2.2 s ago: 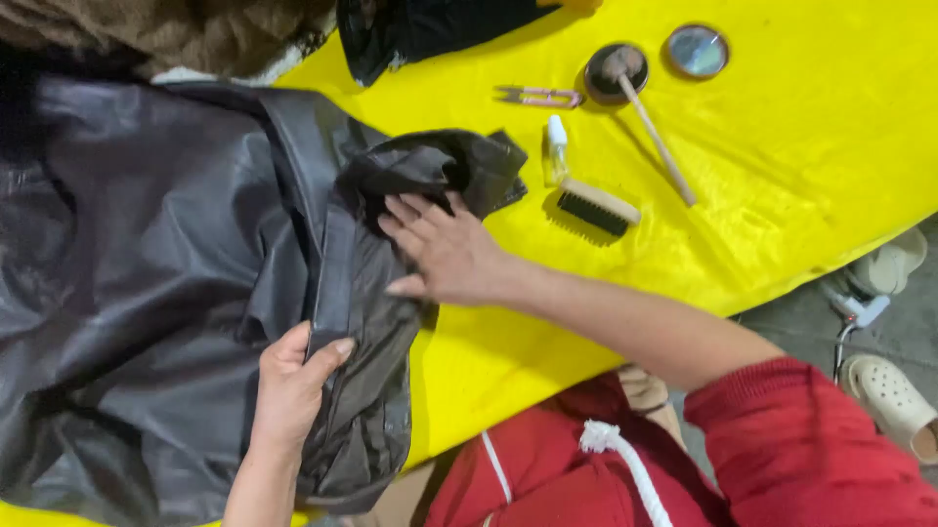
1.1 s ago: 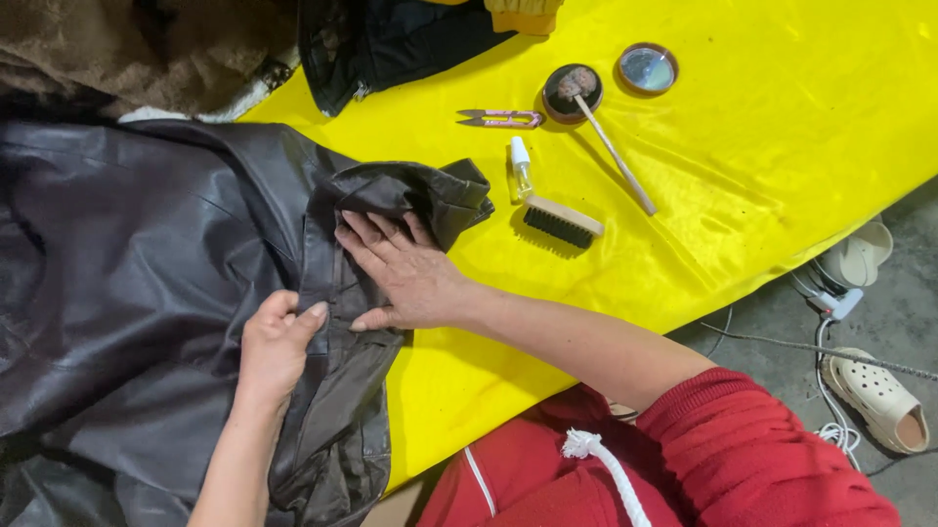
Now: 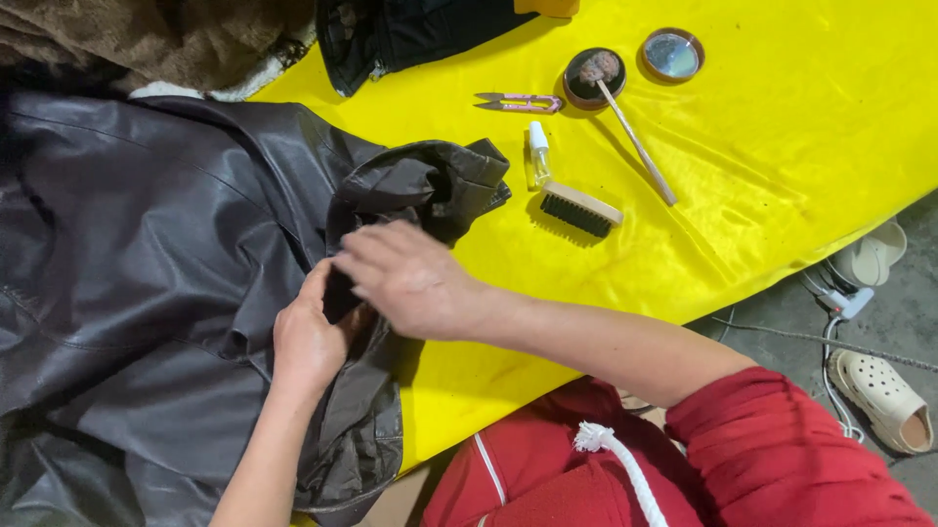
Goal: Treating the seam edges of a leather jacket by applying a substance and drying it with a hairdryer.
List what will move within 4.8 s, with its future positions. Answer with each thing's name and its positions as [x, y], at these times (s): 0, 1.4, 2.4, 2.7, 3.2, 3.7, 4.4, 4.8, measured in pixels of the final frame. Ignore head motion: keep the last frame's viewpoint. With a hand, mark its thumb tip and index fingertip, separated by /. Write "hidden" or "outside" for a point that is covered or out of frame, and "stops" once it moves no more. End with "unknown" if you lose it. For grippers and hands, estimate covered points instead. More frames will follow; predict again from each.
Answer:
wooden brush with black bristles: [580, 208] [580, 208] [580, 208] [580, 208] [580, 208] [523, 236] [417, 286] [369, 311]
left hand: [368, 308]/[329, 259] [412, 412]/[395, 346] [446, 411]/[387, 333] [454, 420]/[414, 338] [436, 386]/[364, 301] [444, 388]/[385, 311] [452, 387]/[395, 317] [448, 386]/[392, 333]
right hand: [350, 294]/[339, 261] [382, 300]/[350, 213] [369, 226]/[347, 193] [386, 272]/[356, 248] [402, 266]/[397, 254] [512, 216]/[514, 199] [417, 314]/[375, 264] [375, 333]/[339, 323]

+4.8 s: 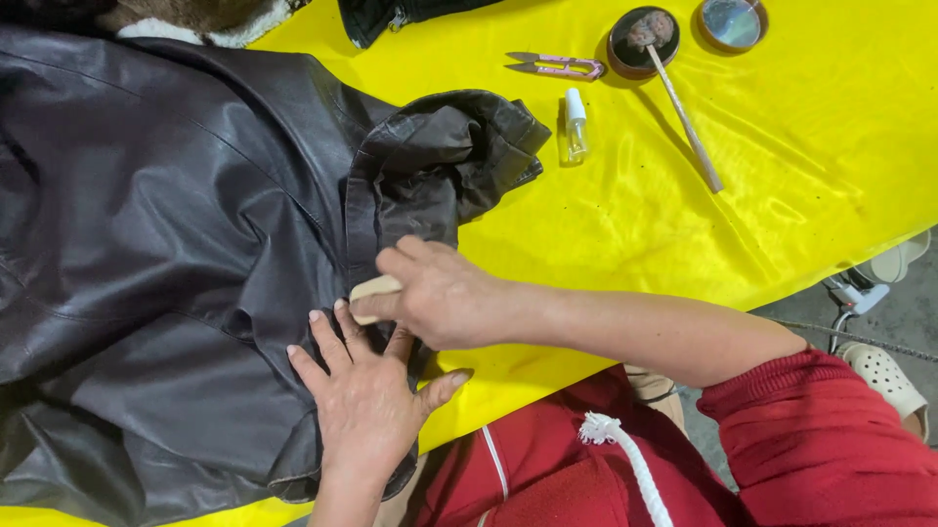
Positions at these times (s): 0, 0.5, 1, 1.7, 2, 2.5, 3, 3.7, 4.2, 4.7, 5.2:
dark leather jacket: [213, 263] [212, 262] [202, 267] [205, 264] [207, 260] [207, 257] [205, 260] [205, 253] [205, 257] [191, 262] [190, 266]
wooden brush with black bristles: [384, 293] [395, 239] [381, 132] [391, 234] [394, 250] [396, 198] [404, 149] [407, 208] [395, 198] [573, 234] [603, 218]
left hand: [466, 375]/[407, 315] [466, 375]/[410, 301] [474, 380]/[403, 309] [473, 321]/[399, 263] [467, 321]/[406, 276] [470, 318]/[404, 267] [384, 286]/[351, 247] [390, 261]/[378, 254] [401, 268]/[384, 251] [362, 262]/[360, 261] [368, 248]/[370, 229]
right hand: [390, 317]/[352, 304] [396, 255]/[370, 242] [378, 148]/[355, 108] [398, 257]/[360, 225] [400, 274]/[368, 260] [401, 222]/[372, 208] [401, 178]/[390, 114] [395, 250]/[369, 188] [389, 234]/[374, 174] [578, 263]/[546, 224] [389, 245]/[400, 204]

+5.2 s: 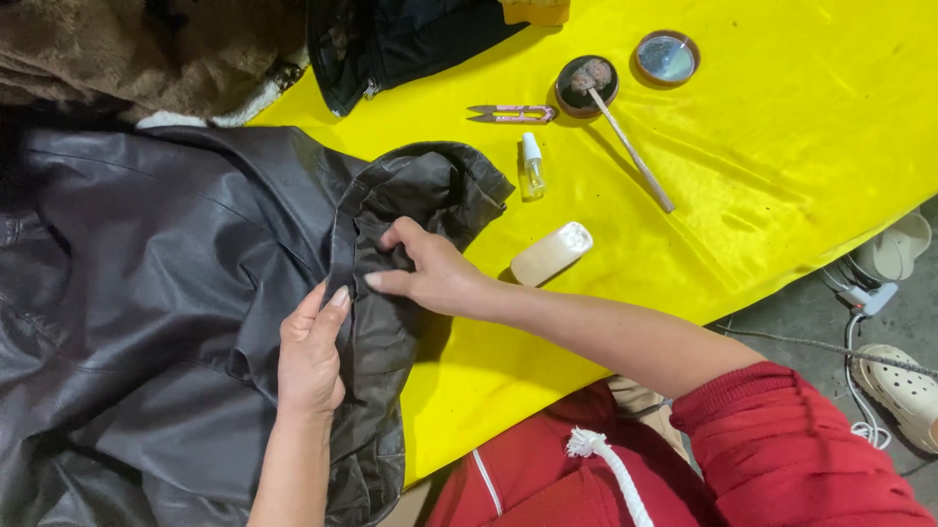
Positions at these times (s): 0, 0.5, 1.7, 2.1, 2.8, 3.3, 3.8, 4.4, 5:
left hand: [348, 290]/[351, 273] [331, 291]/[338, 283] [381, 352]/[331, 329] [387, 349]/[363, 337] [372, 367]/[332, 346] [334, 358]/[337, 361] [326, 355]/[329, 355] [368, 365]/[336, 352] [363, 365]/[323, 332]
right hand: [367, 287]/[377, 248] [397, 275]/[402, 279] [345, 329]/[346, 230] [358, 247]/[360, 227] [338, 321]/[355, 218] [376, 277]/[389, 253] [395, 291]/[403, 286] [424, 282]/[417, 286] [364, 266]/[370, 243]

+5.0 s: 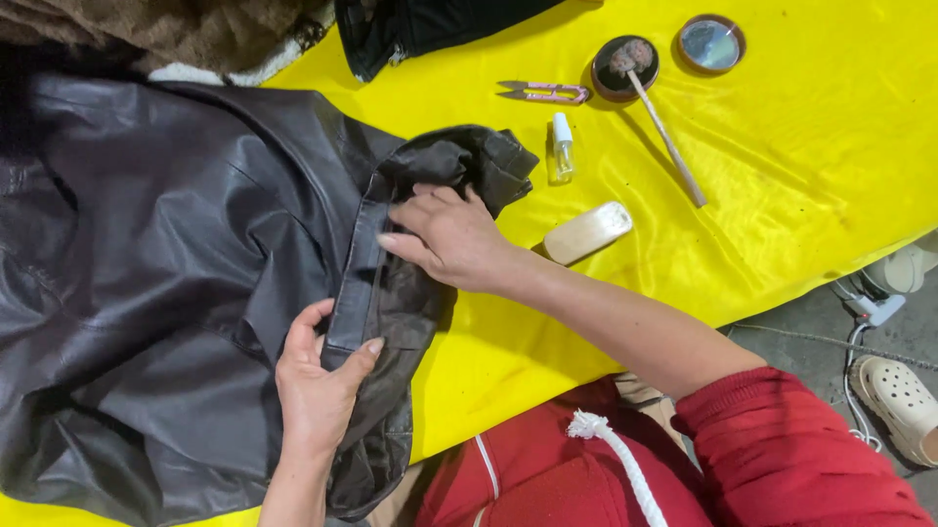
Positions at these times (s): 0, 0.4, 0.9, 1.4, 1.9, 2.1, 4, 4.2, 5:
dark leather jacket: [220, 285] [222, 286] [211, 293] [217, 292] [220, 290] [220, 293] [206, 285] [203, 287] [180, 306]
left hand: [377, 344]/[338, 307] [373, 345]/[332, 302] [374, 340]/[350, 328] [366, 348]/[353, 349] [349, 327]/[351, 340] [365, 333]/[360, 332] unknown
right hand: [385, 242]/[389, 219] [401, 266]/[390, 195] [391, 222]/[377, 184] [339, 345]/[331, 248] [400, 278]/[386, 197] [359, 269]/[383, 186] [399, 269]/[384, 214] [398, 270]/[385, 213] [392, 268]/[392, 242]

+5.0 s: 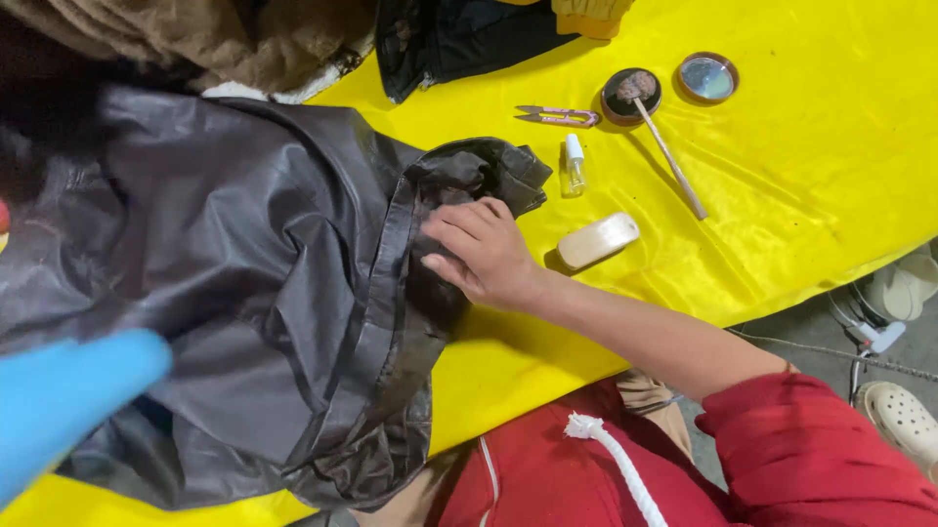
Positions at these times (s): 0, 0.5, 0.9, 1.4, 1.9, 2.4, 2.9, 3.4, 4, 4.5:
dark leather jacket: [234, 290] [258, 292] [258, 292] [257, 285] [259, 282] [262, 283] [262, 282] [258, 281] [264, 274] [264, 276]
blue hairdryer: [51, 407] [458, 266] [551, 207] [495, 261] [471, 281] [476, 266] [491, 234] [510, 193] [494, 227] [480, 252]
left hand: [195, 432]/[135, 380] [467, 385]/[412, 322] [367, 288]/[362, 275] [412, 320]/[415, 296] [405, 318]/[402, 306] [407, 321]/[393, 295] [419, 316]/[408, 280] [414, 246]/[406, 252] [422, 288]/[419, 258] [422, 316]/[399, 250]
right hand: [428, 264]/[428, 241] [439, 391]/[415, 323] [511, 303]/[485, 277] [504, 374]/[483, 333] [504, 401]/[484, 360] [504, 371]/[472, 340] [511, 349]/[487, 311] [518, 308]/[497, 269] [521, 346]/[496, 306] [522, 366]/[492, 328]

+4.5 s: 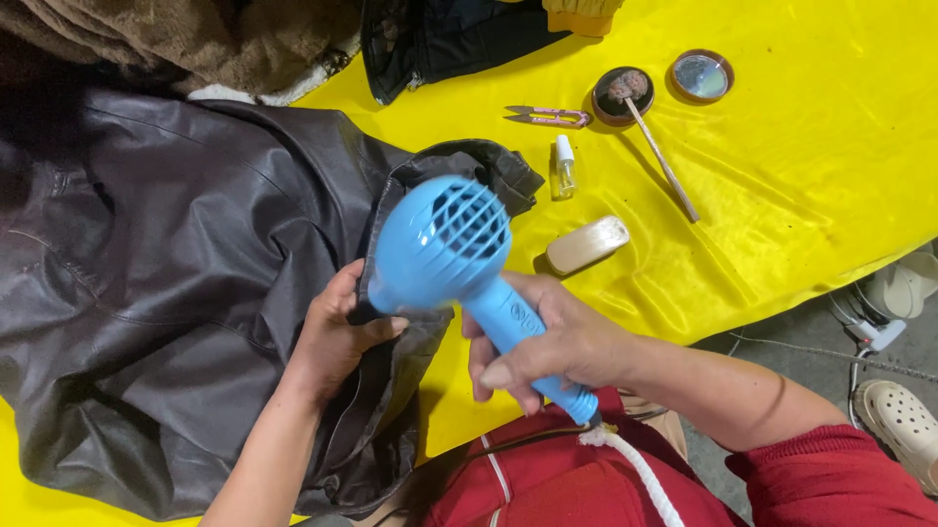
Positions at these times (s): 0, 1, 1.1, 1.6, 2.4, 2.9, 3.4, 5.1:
dark leather jacket: [232, 290] [233, 289] [231, 290] [231, 290] [232, 290] [232, 289] [234, 289] [197, 236]
blue hairdryer: [448, 263] [455, 275] [454, 277] [496, 198] [491, 193] [493, 192] [504, 176] [176, 350]
left hand: [403, 323]/[380, 256] [401, 321]/[381, 256] [400, 320]/[379, 256] [392, 317]/[379, 261] [397, 303]/[385, 273] [395, 244]/[390, 248] [388, 246]/[385, 247] [228, 403]/[228, 423]
right hand: [490, 380]/[463, 339] [506, 395]/[475, 349] [507, 396]/[477, 346] [515, 324]/[496, 285] [511, 323]/[486, 276] [515, 319]/[490, 275] [522, 308]/[496, 266] [259, 488]/[234, 365]

